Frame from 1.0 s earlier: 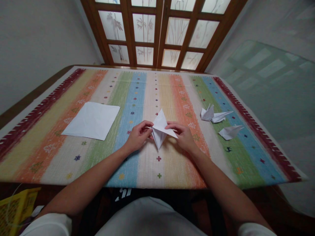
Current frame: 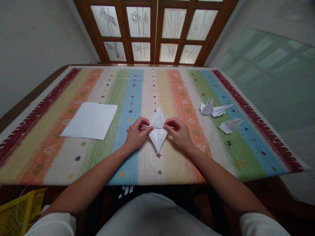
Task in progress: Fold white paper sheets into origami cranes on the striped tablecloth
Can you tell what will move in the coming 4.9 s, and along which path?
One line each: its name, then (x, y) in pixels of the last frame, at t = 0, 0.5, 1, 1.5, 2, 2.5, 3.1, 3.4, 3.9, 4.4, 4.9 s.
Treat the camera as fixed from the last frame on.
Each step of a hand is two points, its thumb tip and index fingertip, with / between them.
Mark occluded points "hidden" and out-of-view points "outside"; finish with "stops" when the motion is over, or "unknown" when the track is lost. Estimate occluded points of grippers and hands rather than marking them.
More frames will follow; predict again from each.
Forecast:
left hand: (154, 127)/(148, 126) (157, 132)/(152, 128) (155, 129)/(152, 123) (149, 124)/(153, 128) (154, 130)/(152, 121) (154, 131)/(151, 128) (155, 132)/(150, 121) (156, 134)/(150, 123) (161, 140)/(156, 135) (161, 140)/(158, 134) (157, 137)/(156, 130)
right hand: (164, 126)/(164, 126) (162, 127)/(162, 126) (163, 126)/(169, 120) (168, 125)/(166, 124) (164, 130)/(163, 120) (162, 134)/(165, 133) (161, 127)/(164, 129) (162, 127)/(163, 119) (159, 139)/(158, 129) (161, 130)/(155, 131) (162, 128)/(159, 130)

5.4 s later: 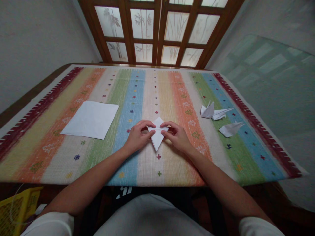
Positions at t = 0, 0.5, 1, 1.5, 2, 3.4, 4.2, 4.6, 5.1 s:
left hand: (154, 131)/(155, 128) (156, 137)/(156, 129) (154, 139)/(156, 134) (150, 137)/(155, 131) (149, 130)/(152, 124) (160, 133)/(159, 130) (152, 132)/(151, 121) (152, 134)/(153, 134) (148, 137)/(153, 134)
right hand: (161, 132)/(161, 128) (163, 131)/(160, 131) (162, 137)/(159, 136) (163, 130)/(162, 133) (163, 129)/(162, 129) (158, 133)/(161, 126) (164, 130)/(162, 130) (164, 136)/(159, 135) (162, 135)/(161, 137)

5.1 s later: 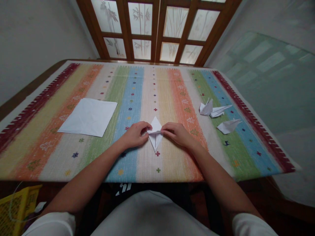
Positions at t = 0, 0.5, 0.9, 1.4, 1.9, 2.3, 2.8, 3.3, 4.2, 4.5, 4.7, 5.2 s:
left hand: (147, 135)/(152, 132) (148, 127)/(152, 124) (149, 130)/(151, 123) (149, 130)/(149, 131) (150, 130)/(151, 131) (150, 131)/(150, 134) (149, 131)/(150, 133) (148, 131)/(150, 128) (149, 131)/(147, 131) (149, 131)/(148, 131) stops
right hand: (161, 132)/(160, 135) (162, 128)/(161, 123) (162, 128)/(161, 129) (159, 129)/(157, 129) (158, 128)/(156, 128) (159, 130)/(157, 133) (158, 134)/(158, 134) (159, 133)/(160, 123) (159, 128)/(162, 127) (160, 128)/(160, 129) stops

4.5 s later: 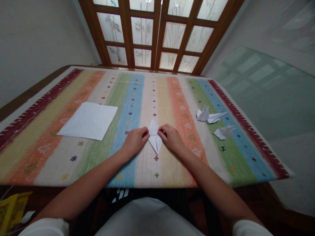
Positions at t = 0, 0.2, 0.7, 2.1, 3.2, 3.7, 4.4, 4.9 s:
left hand: (148, 135)/(147, 136) (149, 135)/(148, 135) (149, 133)/(148, 135) (150, 140)/(151, 140) (159, 149)/(152, 140) (158, 149)/(154, 139) (149, 142)/(156, 134) (148, 140)/(156, 137)
right hand: (159, 132)/(159, 133) (159, 133)/(158, 134) (159, 132)/(158, 134) (159, 138)/(157, 140) (158, 149)/(155, 137) (160, 149)/(154, 136) (161, 141)/(156, 139) (157, 142)/(155, 139)

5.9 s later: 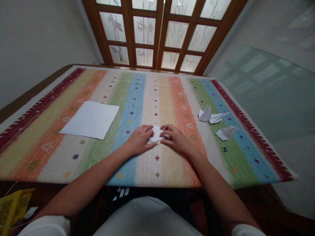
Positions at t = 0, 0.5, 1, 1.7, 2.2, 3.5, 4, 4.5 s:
partly folded white paper crane: (156, 134) (157, 135) (156, 128) (155, 126) (157, 129) (156, 130) stops
left hand: (155, 144)/(152, 139) (156, 144)/(154, 138) (155, 133)/(148, 131) (158, 133)/(154, 129) (159, 136)/(158, 134) (158, 134)/(153, 131) (156, 132)/(154, 130) (149, 128)/(149, 122)
right hand: (161, 141)/(160, 139) (160, 140)/(158, 133) (163, 132)/(166, 139) (157, 140)/(158, 131) (154, 141)/(159, 135) (160, 133)/(162, 135) (158, 137)/(156, 133) (163, 132)/(163, 125)

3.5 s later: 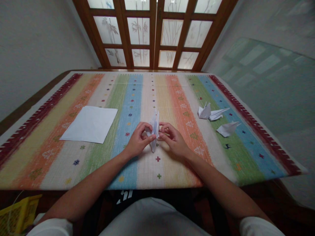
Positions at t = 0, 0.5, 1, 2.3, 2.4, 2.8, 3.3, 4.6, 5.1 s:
left hand: (157, 135)/(152, 132) (155, 132)/(153, 131) (148, 129)/(147, 123) (152, 136)/(155, 135) (155, 141)/(155, 138) (153, 139)/(151, 142) (148, 140)/(150, 140) (147, 141)/(145, 143) (143, 141)/(146, 142)
right hand: (159, 134)/(162, 135) (158, 137)/(156, 134) (162, 133)/(162, 125) (160, 140)/(156, 140) (158, 142)/(155, 142) (158, 138)/(156, 137) (158, 136)/(156, 137) (155, 138)/(159, 140) (160, 134)/(158, 137)

